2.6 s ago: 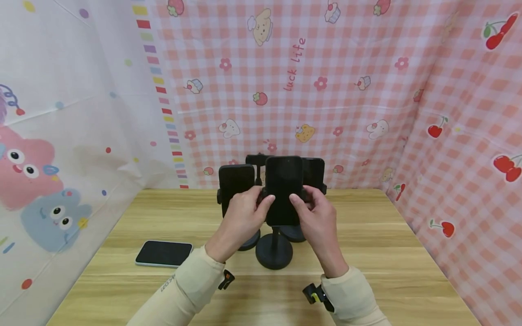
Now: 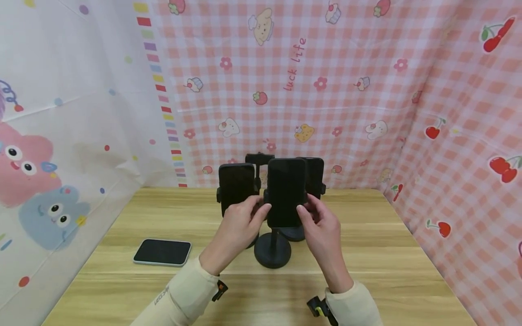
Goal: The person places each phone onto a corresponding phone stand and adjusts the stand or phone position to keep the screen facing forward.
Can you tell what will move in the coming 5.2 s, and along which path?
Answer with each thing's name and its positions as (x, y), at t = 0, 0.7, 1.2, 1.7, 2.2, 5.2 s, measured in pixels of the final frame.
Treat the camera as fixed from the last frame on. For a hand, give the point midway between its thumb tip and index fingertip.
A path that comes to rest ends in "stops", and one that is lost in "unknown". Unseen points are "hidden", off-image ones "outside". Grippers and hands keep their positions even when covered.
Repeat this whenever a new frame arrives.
left hand: (267, 204) (266, 220) (265, 234) (239, 254) (213, 237) unknown
right hand: (299, 198) (301, 215) (304, 228) (311, 253) (312, 263) (328, 267)

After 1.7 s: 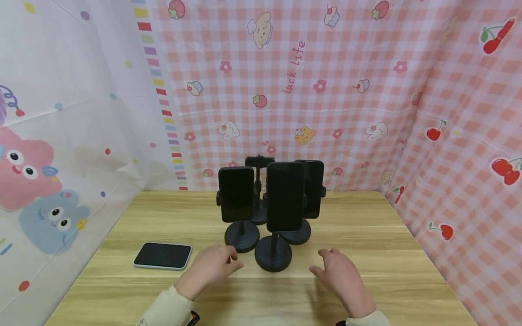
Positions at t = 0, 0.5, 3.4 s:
left hand: (240, 258) (213, 240) unknown
right hand: (311, 256) (313, 267) (329, 270)

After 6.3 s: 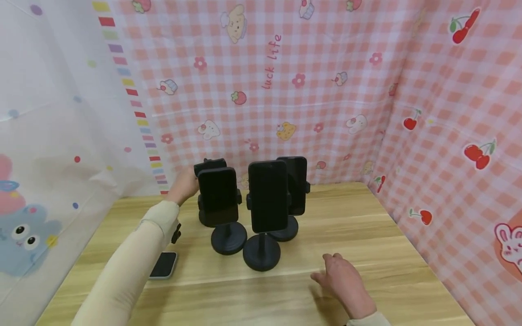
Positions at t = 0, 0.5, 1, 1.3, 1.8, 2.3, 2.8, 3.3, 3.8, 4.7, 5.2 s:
smartphone with light blue edges: (162, 265) (162, 265) (162, 265) (162, 265) (162, 265) (162, 265) (162, 265) (144, 268) (145, 269) (147, 266) (149, 265)
black phone stand with round base: (207, 167) (187, 205) (177, 217) stops
left hand: (205, 178) (188, 189) (178, 202) (177, 203) (177, 204) (172, 215) (150, 236) (132, 254) (134, 257) (134, 252) (132, 251)
right hand: (315, 263) (309, 264) (309, 265) (308, 266) (307, 267) stops

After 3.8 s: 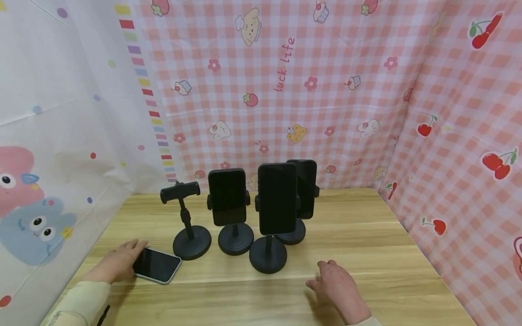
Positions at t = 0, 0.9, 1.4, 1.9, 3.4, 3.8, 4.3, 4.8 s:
smartphone with light blue edges: (154, 264) (157, 262) (158, 261) (162, 263) (141, 264) (137, 267) stops
left hand: (143, 253) (144, 248) (141, 247) (161, 242) (146, 259) (147, 270) (147, 268) (144, 267)

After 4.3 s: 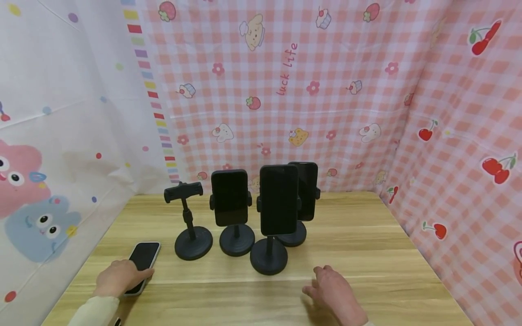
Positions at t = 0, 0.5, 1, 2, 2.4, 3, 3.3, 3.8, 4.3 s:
smartphone with light blue edges: (141, 264) (140, 263) (142, 254) (149, 228) (147, 225) (146, 224) (148, 223) (145, 224) (143, 223)
black phone stand with round base: (188, 216) (188, 216) (188, 216) (188, 216) (188, 216) (188, 216) (188, 216) (188, 216) (189, 235)
left hand: (149, 267) (146, 267) (146, 259) (155, 231) (154, 228) (153, 228) (154, 228) (152, 228) (150, 227)
right hand: (306, 277) (302, 279) (289, 280) (251, 270) (232, 257) (202, 219) (192, 199) (194, 193) (189, 197)

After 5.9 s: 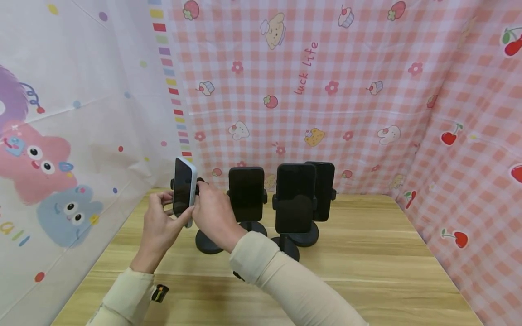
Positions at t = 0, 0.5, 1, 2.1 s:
smartphone with light blue edges: (184, 191) (182, 188) (183, 187) (200, 180)
black phone stand with round base: (206, 239) (204, 240) (204, 240) (205, 222)
left hand: (184, 201) (184, 201) (185, 198) (201, 192)
right hand: (197, 188) (198, 188) (198, 187) (205, 206)

